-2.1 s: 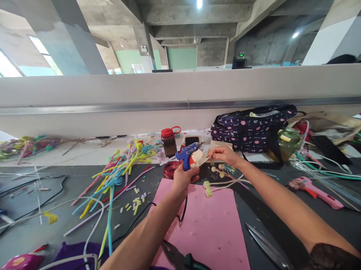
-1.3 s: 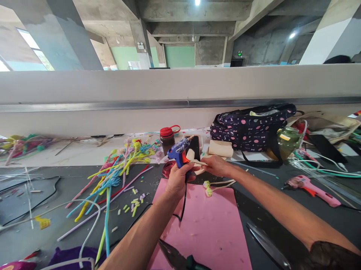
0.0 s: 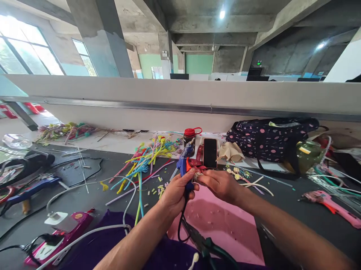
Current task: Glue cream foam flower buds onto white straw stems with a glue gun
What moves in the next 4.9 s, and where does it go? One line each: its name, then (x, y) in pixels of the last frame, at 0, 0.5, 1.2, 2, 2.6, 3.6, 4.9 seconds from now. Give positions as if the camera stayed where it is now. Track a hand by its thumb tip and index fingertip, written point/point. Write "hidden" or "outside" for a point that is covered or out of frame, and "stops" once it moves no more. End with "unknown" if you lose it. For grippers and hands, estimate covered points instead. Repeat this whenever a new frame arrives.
blue hot glue gun: (184, 164) (189, 182) (190, 190) (189, 189) (192, 192) (187, 191) (186, 186)
small beige tissue piece: (197, 175) (203, 174) (206, 178) (202, 179) (206, 186) (198, 188) (224, 173)
left hand: (196, 169)/(195, 173) (196, 200)/(191, 203) (193, 206)/(190, 197) (190, 204)/(188, 202) (191, 207)/(190, 202) (189, 208)/(186, 209) (191, 202)/(187, 203)
right hand: (207, 186)/(197, 183) (211, 186)/(202, 175) (205, 181)/(205, 182) (207, 181)/(204, 170) (210, 193)/(207, 188) (202, 194)/(196, 184) (225, 168)/(222, 170)

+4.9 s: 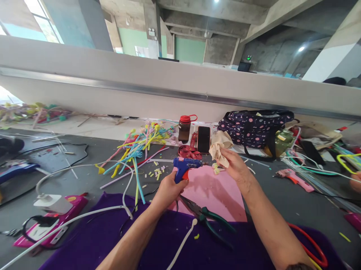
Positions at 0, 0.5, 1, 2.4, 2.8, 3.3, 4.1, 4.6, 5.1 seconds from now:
blue hot glue gun: (183, 167) (184, 167) (188, 170) (198, 178) (198, 183) (199, 181) (196, 181) (198, 180) (202, 176)
small beige tissue piece: (218, 154) (216, 153) (209, 157) (200, 158) (190, 164) (193, 165) (192, 166) (198, 162) (208, 158)
left hand: (188, 180)/(184, 181) (188, 181)/(183, 175) (186, 179)/(195, 182) (197, 187)/(204, 191) (200, 187)/(203, 192) (203, 187)/(201, 196) (201, 185)/(200, 192) (201, 188)/(200, 195) (204, 189)/(206, 193)
right hand: (219, 150)/(216, 152) (218, 149)/(214, 150) (213, 158)/(212, 151) (204, 161)/(203, 157) (198, 170)/(195, 161) (197, 166)/(204, 154) (196, 167)/(201, 165) (200, 164)/(201, 160) (209, 156)/(208, 155)

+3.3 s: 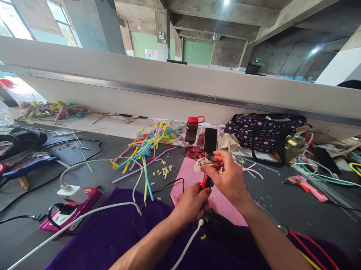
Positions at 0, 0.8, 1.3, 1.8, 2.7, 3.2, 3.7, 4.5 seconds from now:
small beige tissue piece: (201, 165) (201, 165) (207, 162) (216, 159) (211, 159) (227, 154) (229, 154) (210, 166)
left hand: (211, 188)/(208, 197) (209, 186)/(207, 192) (209, 189)/(208, 195) (212, 189)/(214, 194) (214, 191)/(213, 199) (208, 188)/(218, 194) (206, 186)/(215, 192) (203, 184)/(213, 190)
right hand: (206, 166)/(213, 155) (205, 167)/(210, 165) (209, 164)/(210, 160) (218, 157)/(217, 156) (213, 158)/(214, 167) (227, 150)/(222, 147) (226, 154)/(222, 152) (213, 165)/(212, 161)

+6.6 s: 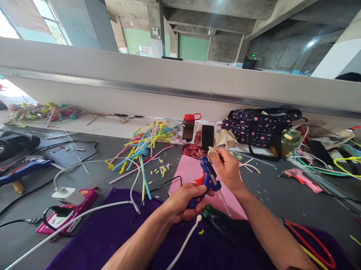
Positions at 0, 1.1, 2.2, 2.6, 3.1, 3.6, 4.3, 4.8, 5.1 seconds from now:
blue hot glue gun: (208, 178) (201, 172) (203, 173) (209, 181) (204, 178) (188, 170) (193, 168) stops
small beige tissue piece: (212, 153) (218, 153) (216, 154) (207, 156) (208, 158) (216, 150) (206, 157) (215, 154) (205, 160)
left hand: (204, 185)/(215, 193) (202, 188)/(202, 183) (201, 193)/(203, 182) (204, 198)/(206, 194) (198, 193)/(202, 195) (185, 182)/(192, 183) (191, 178)/(201, 178) (190, 176)/(194, 177) (191, 176)/(192, 181)
right hand: (213, 155)/(211, 156) (219, 150)/(215, 153) (217, 156)/(215, 156) (211, 158)/(209, 159) (211, 162)/(209, 161) (219, 151)/(216, 152) (210, 161)/(209, 162) (218, 155)/(215, 156) (207, 165)/(204, 161)

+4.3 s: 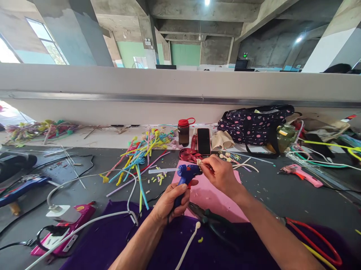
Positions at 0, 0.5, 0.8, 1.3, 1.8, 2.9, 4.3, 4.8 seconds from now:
blue hot glue gun: (187, 174) (186, 174) (187, 175) (189, 175) (184, 173) (186, 172) (175, 170) (181, 172)
small beige tissue piece: (200, 162) (207, 158) (199, 165) (199, 162) (208, 158) (200, 164) (218, 152) (211, 155)
left hand: (186, 185)/(196, 184) (184, 182)/(189, 183) (185, 183)/(187, 187) (190, 188)/(191, 191) (180, 181)/(183, 190) (185, 185)/(188, 184) (173, 176)/(172, 191) (177, 179)/(182, 183)
right hand: (204, 165)/(203, 166) (210, 159)/(208, 160) (201, 170)/(198, 166) (202, 163)/(203, 169) (211, 159)/(206, 154) (202, 164)/(200, 167) (221, 150)/(220, 156) (215, 153)/(210, 155)

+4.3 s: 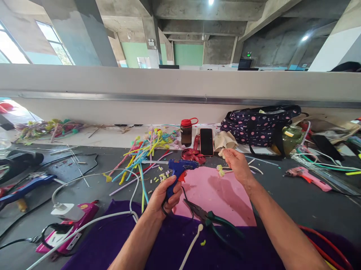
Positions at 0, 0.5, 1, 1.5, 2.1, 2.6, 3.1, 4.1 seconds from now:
blue hot glue gun: (178, 170) (184, 172) (182, 171) (183, 170) (185, 174) (183, 171) (184, 172) (188, 172)
small beige tissue piece: (222, 153) (215, 156) (221, 154) (222, 155) (195, 171) (203, 167) (201, 168) (206, 165)
left hand: (176, 176)/(175, 192) (180, 180)/(185, 184) (179, 180)/(178, 193) (179, 181)/(182, 188) (185, 181)/(185, 198) (181, 177)/(182, 192) (184, 180)/(184, 189) (188, 182)/(187, 181)
right hand: (225, 151)/(224, 157) (219, 154)/(213, 156) (223, 148)/(220, 153) (225, 149)/(225, 161) (199, 174)/(195, 170) (204, 172)/(201, 172) (204, 172)/(203, 176) (210, 170)/(204, 164)

